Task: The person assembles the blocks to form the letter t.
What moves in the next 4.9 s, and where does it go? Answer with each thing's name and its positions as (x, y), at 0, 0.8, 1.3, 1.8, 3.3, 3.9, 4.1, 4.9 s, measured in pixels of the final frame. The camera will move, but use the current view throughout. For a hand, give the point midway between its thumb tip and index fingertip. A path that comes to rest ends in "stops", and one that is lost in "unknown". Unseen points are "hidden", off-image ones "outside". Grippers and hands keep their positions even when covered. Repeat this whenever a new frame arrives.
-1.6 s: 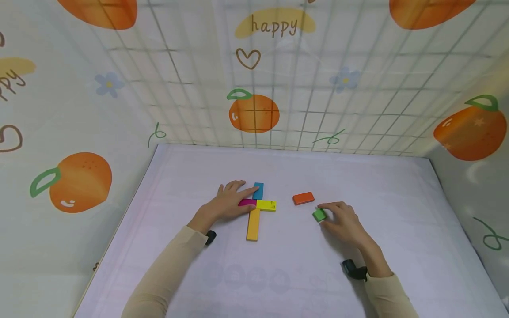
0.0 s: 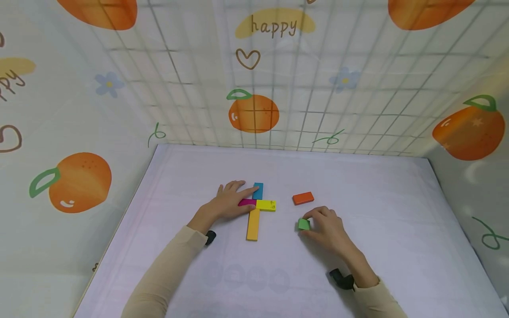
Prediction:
small green square block: (304, 224) (285, 234) (272, 241) (265, 244) (258, 248) stops
right hand: (301, 227) (283, 237) (270, 243) (262, 247) (255, 251) (254, 251) (255, 252) (284, 221)

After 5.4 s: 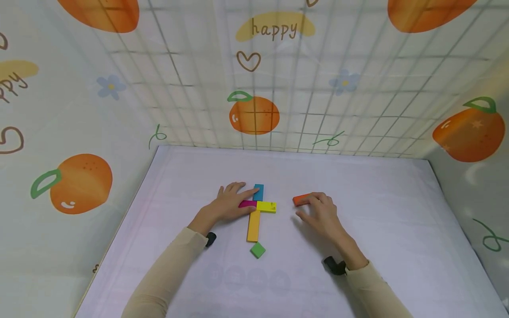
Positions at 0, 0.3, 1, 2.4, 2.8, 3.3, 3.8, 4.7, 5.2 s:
red-orange rectangular block: (303, 200) (303, 200) (303, 200) (303, 200) (302, 207) (300, 216) (294, 229) (280, 251) (278, 256)
right hand: (296, 209) (300, 202) (302, 200) (301, 202) (300, 208) (297, 217) (291, 231) (277, 252) (275, 257)

